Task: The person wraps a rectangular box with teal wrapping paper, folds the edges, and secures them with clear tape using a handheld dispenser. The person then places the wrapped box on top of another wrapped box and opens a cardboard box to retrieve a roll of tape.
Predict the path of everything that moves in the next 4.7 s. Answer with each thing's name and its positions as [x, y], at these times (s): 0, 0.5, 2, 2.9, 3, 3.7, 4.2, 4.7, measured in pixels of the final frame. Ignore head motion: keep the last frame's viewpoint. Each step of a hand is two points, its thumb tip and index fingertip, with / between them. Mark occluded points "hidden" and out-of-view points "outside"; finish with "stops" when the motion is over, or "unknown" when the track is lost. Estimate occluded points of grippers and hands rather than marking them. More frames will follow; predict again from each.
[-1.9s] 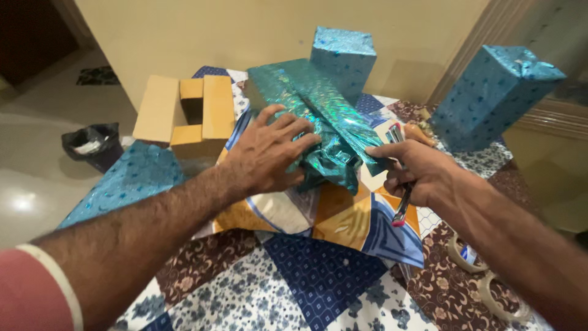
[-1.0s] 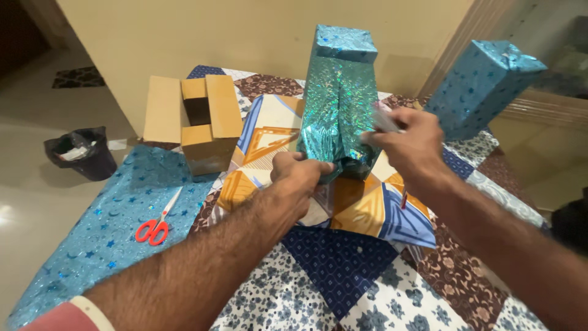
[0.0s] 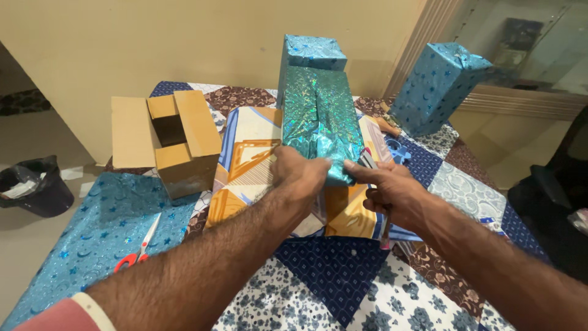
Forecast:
pink and silver stapler: [379, 188] [380, 193] [380, 201] [371, 205] [355, 210] [381, 173] [363, 181] [355, 154]
left hand: [328, 162]/[292, 160] [318, 171]/[297, 173] [323, 172]/[328, 178] [319, 178]/[310, 178] [323, 174]/[318, 175] [326, 183]/[317, 169] [337, 154]/[323, 165] [323, 172]/[312, 172]
right hand: [345, 166]/[359, 177] [357, 157]/[362, 172] [368, 156]/[365, 161] [344, 180]/[354, 179] [336, 169]/[336, 178] [355, 146]/[361, 157] [337, 184]/[360, 165] [354, 137]/[351, 128]

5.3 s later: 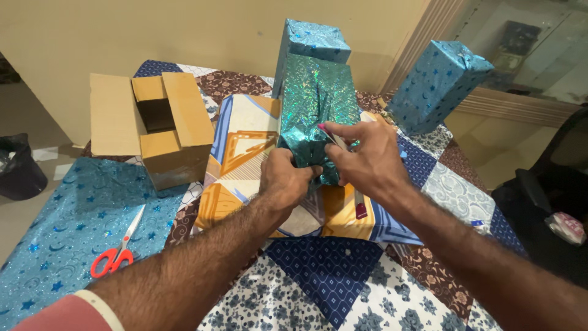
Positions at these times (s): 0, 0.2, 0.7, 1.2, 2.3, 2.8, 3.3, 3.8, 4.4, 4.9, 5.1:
box wrapped in shiny teal paper: [318, 115] [319, 114] [317, 112] [316, 115] [322, 125] [334, 80] [336, 74] [337, 81] [333, 79] [329, 85] [319, 87]
pink and silver stapler: [347, 161] [336, 165] [329, 170] [331, 165] [375, 202] [362, 206] stops
left hand: [320, 170]/[309, 168] [321, 169]/[308, 168] [313, 167]/[294, 164] [315, 171]/[297, 166] [293, 152]/[284, 133] [293, 86]/[286, 55] [314, 35]/[273, 12] [337, 21]/[321, 10] [337, 7]/[328, 1] [341, 1]/outside outside
right hand: [333, 150]/[328, 128] [330, 154]/[327, 124] [321, 160]/[322, 129] [328, 155]/[341, 121] [368, 189]/[372, 165] [372, 110]/[372, 83] [394, 55]/[405, 39] [375, 47]/[395, 0] [361, 14]/outside [351, 64]/[349, 47] [332, 76]/[335, 33]

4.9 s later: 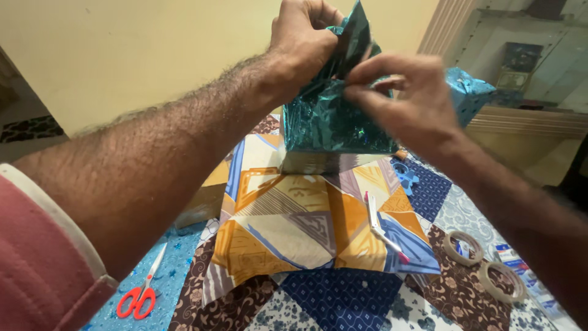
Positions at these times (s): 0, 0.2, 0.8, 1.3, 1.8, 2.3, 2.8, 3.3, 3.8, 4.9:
box wrapped in shiny teal paper: [335, 115] [326, 118] [354, 116] [350, 116] [341, 113] [346, 111] [331, 114] [332, 117] [331, 114] [333, 100]
left hand: [339, 43]/[341, 32] [337, 31]/[345, 29] [340, 78]/[348, 82] [344, 73]/[352, 72] [340, 70]/[346, 75] [324, 87]/[348, 63] [326, 60]/[315, 54] [339, 82]/[317, 51] [331, 77]/[326, 55] [324, 40]/[322, 28]
right hand: [353, 96]/[350, 81] [337, 108]/[335, 71] [394, 78]/[381, 61] [370, 60]/[370, 49] [373, 58]/[363, 51] [369, 67]/[357, 60] [371, 75]/[357, 67] [370, 78]/[364, 80] [374, 74]/[361, 70] [352, 27]/[356, 27]

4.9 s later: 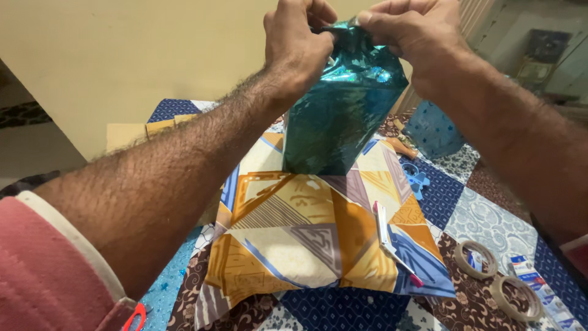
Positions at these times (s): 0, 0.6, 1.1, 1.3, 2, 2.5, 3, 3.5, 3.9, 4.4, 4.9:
left hand: [330, 34]/[327, 21] [323, 28]/[331, 17] [326, 25]/[332, 19] [327, 28]/[330, 19] [340, 25]/[346, 13] [342, 24]/[350, 18] [332, 43]/[338, 48] [327, 46]/[337, 49] [322, 52]/[334, 48] [340, 72]/[329, 59] [356, 102]/[344, 51]
right hand: [364, 20]/[367, 20] [357, 28]/[368, 5] [364, 33]/[367, 8] [366, 36]/[379, 3] [372, 21]/[370, 9] [361, 45]/[364, 24] [359, 52]/[358, 45] [361, 51]/[360, 45] [368, 55]/[362, 49] [373, 56]/[363, 58] [377, 65]/[366, 56]

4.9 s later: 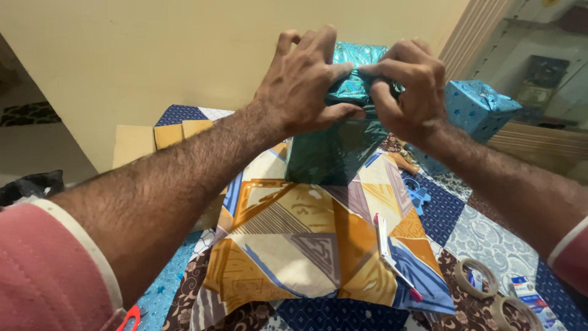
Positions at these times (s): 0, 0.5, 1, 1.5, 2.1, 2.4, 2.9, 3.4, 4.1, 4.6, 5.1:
box wrapped in shiny teal paper: [336, 123] [337, 119] [332, 125] [334, 132] [337, 136] [340, 133] [342, 130] [342, 130] [347, 129] [351, 125] [351, 126]
pink and silver stapler: [388, 259] [388, 259] [388, 259] [388, 259] [387, 257] [411, 191] [412, 115] [413, 118] [410, 115] [425, 102] [424, 99]
left hand: [359, 116]/[349, 67] [358, 83]/[318, 49] [345, 119]/[334, 77] [347, 126]/[342, 84] [350, 127]/[346, 89] [347, 134]/[350, 90] [342, 141]/[354, 90] [337, 156]/[356, 98] [337, 161]/[358, 97] [335, 148]/[363, 76] [337, 154]/[374, 91]
right hand: [380, 81]/[370, 72] [361, 85]/[363, 72] [362, 93]/[359, 75] [377, 112]/[386, 74] [379, 240]/[389, 234] [422, 168]/[412, 163] [392, 75]/[392, 81] [392, 75]/[389, 81] [372, 80]/[377, 81] [396, 75]/[398, 75] [393, 68]/[394, 69]

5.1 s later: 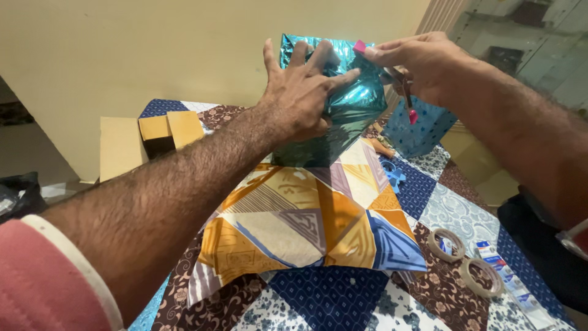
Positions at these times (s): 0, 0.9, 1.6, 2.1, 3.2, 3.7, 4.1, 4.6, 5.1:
box wrapped in shiny teal paper: [334, 107] [329, 102] [335, 102] [317, 106] [325, 100] [327, 102] [324, 101] [324, 103] [321, 106]
pink and silver stapler: [397, 77] [397, 71] [384, 49] [386, 94] [356, 47] [356, 51] [353, 50] [348, 50] [343, 56]
left hand: [322, 133]/[354, 74] [320, 125]/[355, 72] [326, 122]/[341, 66] [335, 14]/[326, 17] [321, 35]/[309, 49] [316, 53]/[300, 62] [309, 62]/[298, 64] [297, 50]/[290, 65] [302, 59]/[290, 62]
right hand: [370, 52]/[371, 54] [362, 58]/[373, 65] [339, 4]/[340, 29] [308, 51]/[314, 42] [315, 55]/[326, 39] [314, 51]/[323, 34] [313, 54]/[322, 28] [311, 57]/[323, 45] [309, 61]/[325, 51]

